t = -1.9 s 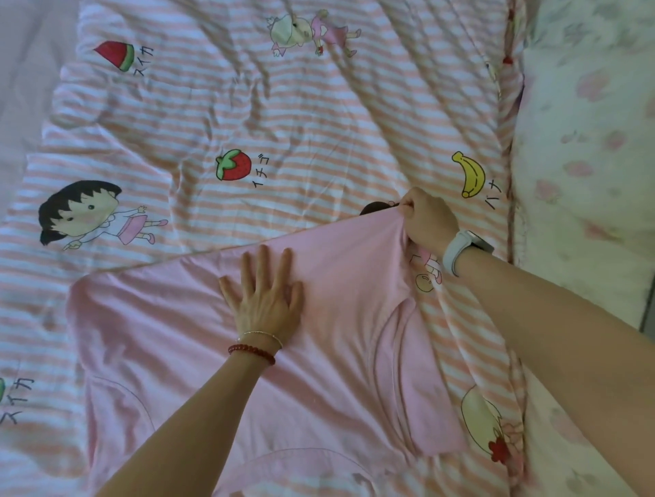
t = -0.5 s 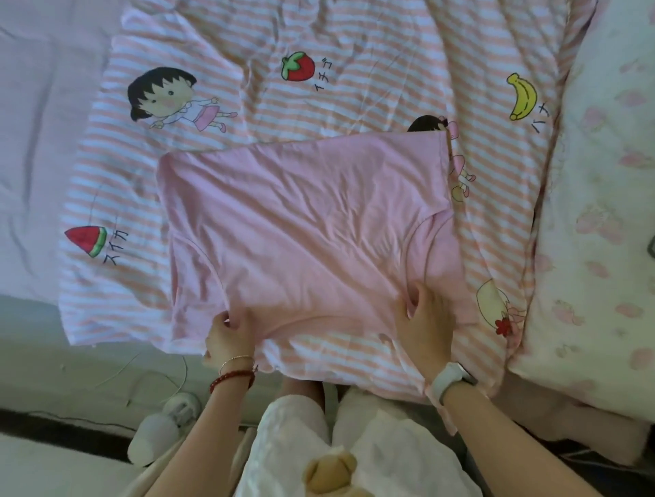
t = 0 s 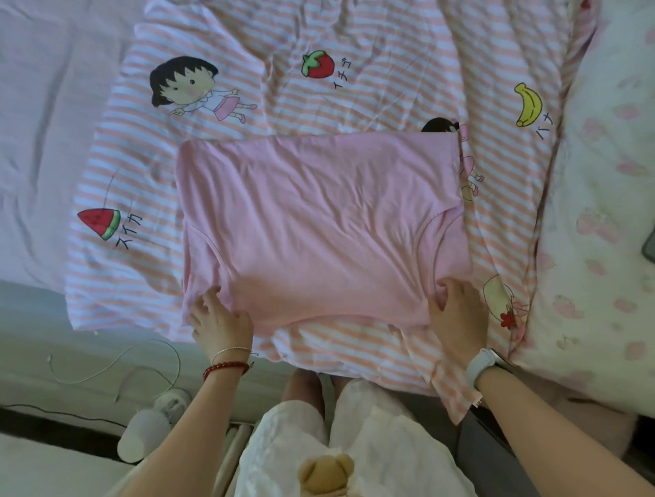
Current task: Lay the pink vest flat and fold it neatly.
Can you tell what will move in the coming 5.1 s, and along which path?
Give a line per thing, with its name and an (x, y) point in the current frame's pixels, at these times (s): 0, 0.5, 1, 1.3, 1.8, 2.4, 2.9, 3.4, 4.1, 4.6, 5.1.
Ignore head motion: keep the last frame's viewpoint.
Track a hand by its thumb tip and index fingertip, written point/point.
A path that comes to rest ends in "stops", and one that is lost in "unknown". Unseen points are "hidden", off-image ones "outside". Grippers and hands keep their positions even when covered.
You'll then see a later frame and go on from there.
pink vest: (325, 231) (319, 232) (259, 228) (255, 235) (249, 240) (243, 243) (238, 244) (256, 235) (250, 241) (244, 155) (242, 202)
left hand: (235, 319)/(219, 294) (355, 293)/(355, 258) (195, 261)/(242, 257) (231, 275)/(241, 280) (209, 281)/(200, 301) (201, 282)/(204, 288) (176, 289)/(181, 288) (220, 250)/(216, 231) (212, 158)/(208, 150) (191, 54)/(184, 44) (170, 227)/(185, 230)
right hand: (435, 298)/(439, 289) (449, 250)/(446, 254) (224, 260)/(220, 232) (278, 195)/(267, 176) (226, 153)/(229, 146) (209, 145)/(216, 144) (177, 127)/(175, 118) (276, 150)/(271, 127) (306, 143)/(311, 148) (322, 48)/(323, 46) (300, 239)/(296, 239)

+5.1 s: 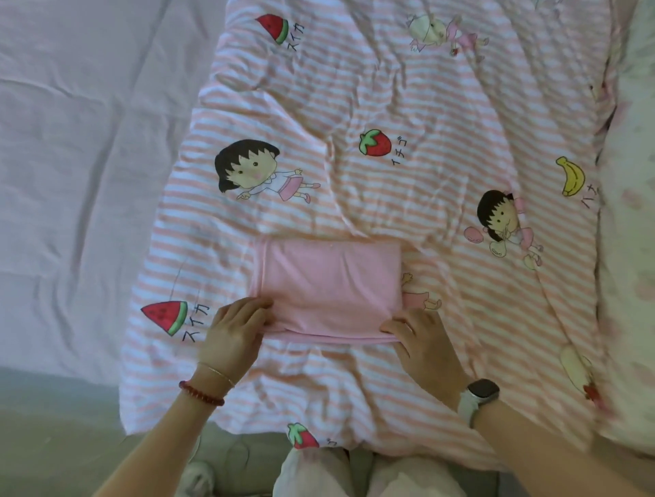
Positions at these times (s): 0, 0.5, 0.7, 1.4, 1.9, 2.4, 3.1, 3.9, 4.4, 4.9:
pink vest: (327, 291) (328, 297) (328, 294) (333, 298) (196, 424) outside outside outside outside outside
left hand: (257, 324)/(265, 322) (314, 285)/(314, 261) (308, 282)/(298, 254) (278, 277)/(273, 289) (111, 466)/(121, 479) outside outside outside outside outside
right hand: (395, 330)/(386, 327) (356, 292)/(349, 266) (360, 285)/(359, 258) (387, 285)/(386, 281) (256, 355)/(247, 345) outside outside outside outside outside

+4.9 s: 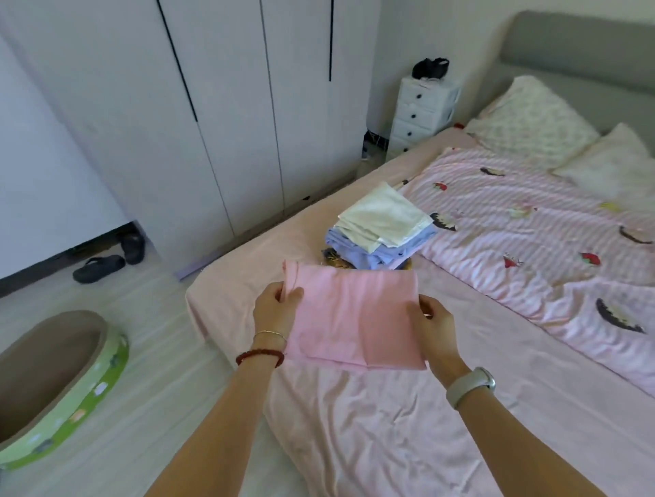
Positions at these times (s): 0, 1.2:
pink vest: (354, 317) (379, 220)
left hand: (299, 289)/(295, 296) (393, 229)/(379, 209)
right hand: (412, 305)/(407, 297) (383, 202)/(382, 189)

